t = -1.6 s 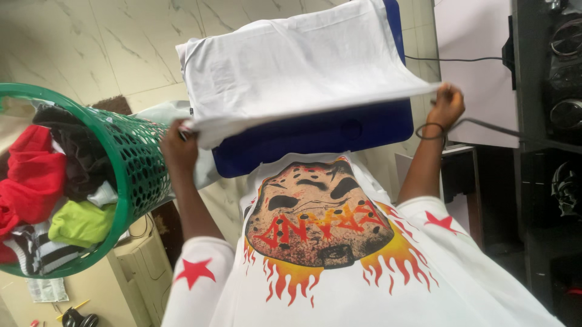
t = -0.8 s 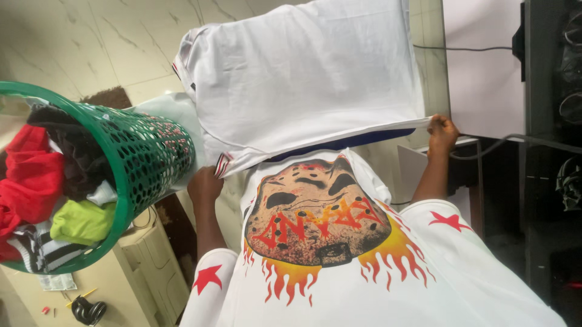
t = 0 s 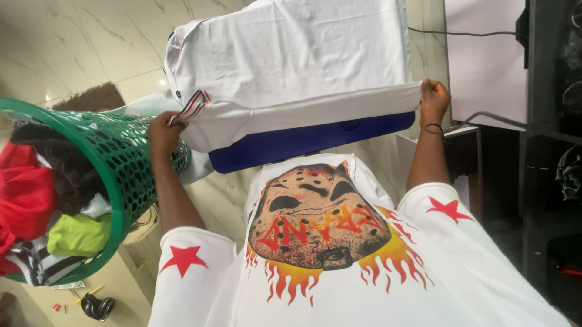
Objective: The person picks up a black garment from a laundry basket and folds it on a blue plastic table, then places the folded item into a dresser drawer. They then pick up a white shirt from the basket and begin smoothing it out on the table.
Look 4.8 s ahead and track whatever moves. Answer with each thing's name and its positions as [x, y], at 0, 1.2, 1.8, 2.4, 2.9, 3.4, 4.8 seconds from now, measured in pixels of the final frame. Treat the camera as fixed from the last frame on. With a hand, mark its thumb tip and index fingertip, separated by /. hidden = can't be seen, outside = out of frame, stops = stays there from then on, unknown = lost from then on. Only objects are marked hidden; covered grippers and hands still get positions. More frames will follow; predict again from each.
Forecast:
white shirt with striped cuffs: [296, 73] [293, 55] [265, 56] [261, 68] [263, 65] [255, 64] [275, 82]
left hand: [184, 125]/[180, 115] [201, 141]/[191, 137] [178, 121]/[165, 109] [174, 97]/[164, 89] [168, 91]/[166, 91] [163, 91]/[158, 84] [244, 153]/[231, 128]
right hand: [423, 79]/[421, 86] [401, 93]/[407, 90] [281, 87]/[281, 73] [211, 88]/[209, 88] [217, 86]/[218, 86] [209, 85]/[207, 73] [288, 127]/[303, 102]

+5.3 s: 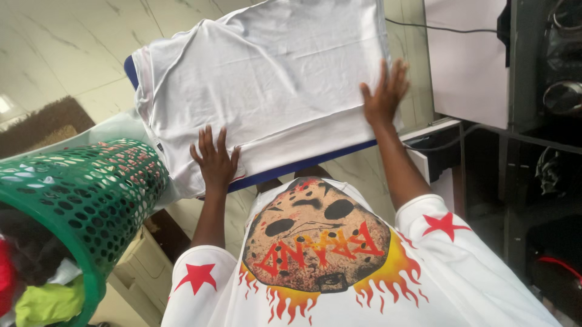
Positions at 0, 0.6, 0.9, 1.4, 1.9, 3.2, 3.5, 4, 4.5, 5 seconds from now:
white shirt with striped cuffs: [268, 91] [271, 67] [272, 66] [280, 64] [281, 67] [288, 92] [288, 94] [285, 93] stops
left hand: [239, 148]/[224, 130] [228, 7]/outside [211, 10]/[193, 17] [180, 22]/[169, 17] [183, 33]/[178, 24] [173, 63]/[161, 61] [168, 72]/[168, 77] [163, 66]/[152, 64] [232, 97]/[223, 81] [234, 100]/[207, 91]
right hand: [360, 84]/[384, 60] outside outside outside outside [396, 1]/[394, 3] [401, 4]/[397, 2] [413, 3]/outside [395, 1]/outside [354, 53]/[369, 19]

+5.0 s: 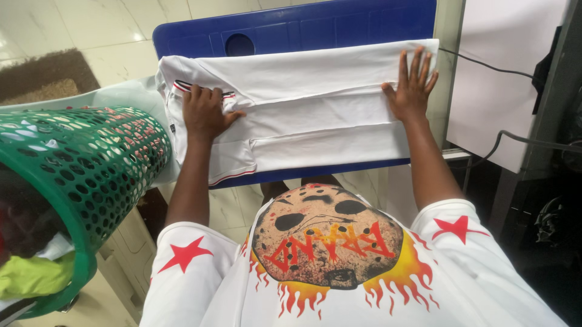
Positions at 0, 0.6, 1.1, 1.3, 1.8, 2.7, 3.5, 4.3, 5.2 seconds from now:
white shirt with striped cuffs: [298, 111] [299, 115] [294, 120] [296, 119] [298, 114] [286, 115] [281, 116] [293, 117] [342, 107]
left hand: [245, 114]/[217, 100] [213, 132]/[211, 123] [200, 142]/[193, 134] [190, 122]/[196, 110] [179, 95]/[178, 103] [175, 98]/[171, 97] [146, 79]/[148, 79] [253, 110]/[240, 80] [429, 81]/[452, 69]
right hand: [381, 86]/[403, 52] [249, 140]/[243, 105] [237, 120]/[237, 120] [242, 93]/[241, 94] [237, 78]/[244, 77] [174, 103]/[181, 89] [179, 110]/[183, 98] [286, 81]/[304, 54] [427, 148]/[445, 145]

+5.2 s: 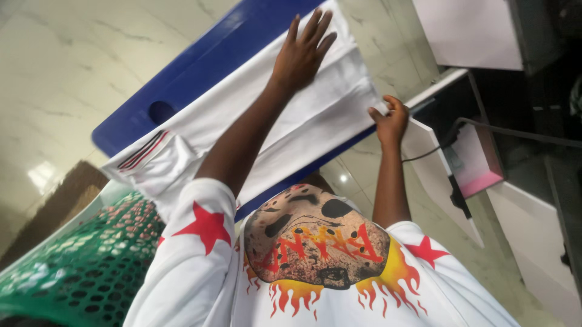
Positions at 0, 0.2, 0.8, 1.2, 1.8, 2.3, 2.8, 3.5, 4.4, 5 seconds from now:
white shirt with striped cuffs: [264, 118] [285, 122] [289, 117] [288, 123] [246, 143] [242, 143] [222, 135] [253, 140] [255, 139] [262, 129]
left hand: [318, 55]/[332, 31] [347, 39]/[342, 40] [333, 37]/[349, 19] [331, 34]/[335, 34] [277, 79]/[281, 76] [257, 83]/[259, 80] [291, 93]/[284, 63] [282, 86]/[280, 59] [297, 46]/[298, 47] [289, 35]/[293, 39]
right hand: [367, 111]/[385, 98] [361, 111]/[376, 103] [376, 110]/[390, 104] [369, 116]/[381, 100] [328, 159]/[323, 134] [318, 158]/[309, 136] [283, 153]/[294, 120] [325, 170]/[334, 143] [336, 135]/[349, 134] [349, 130]/[354, 127]

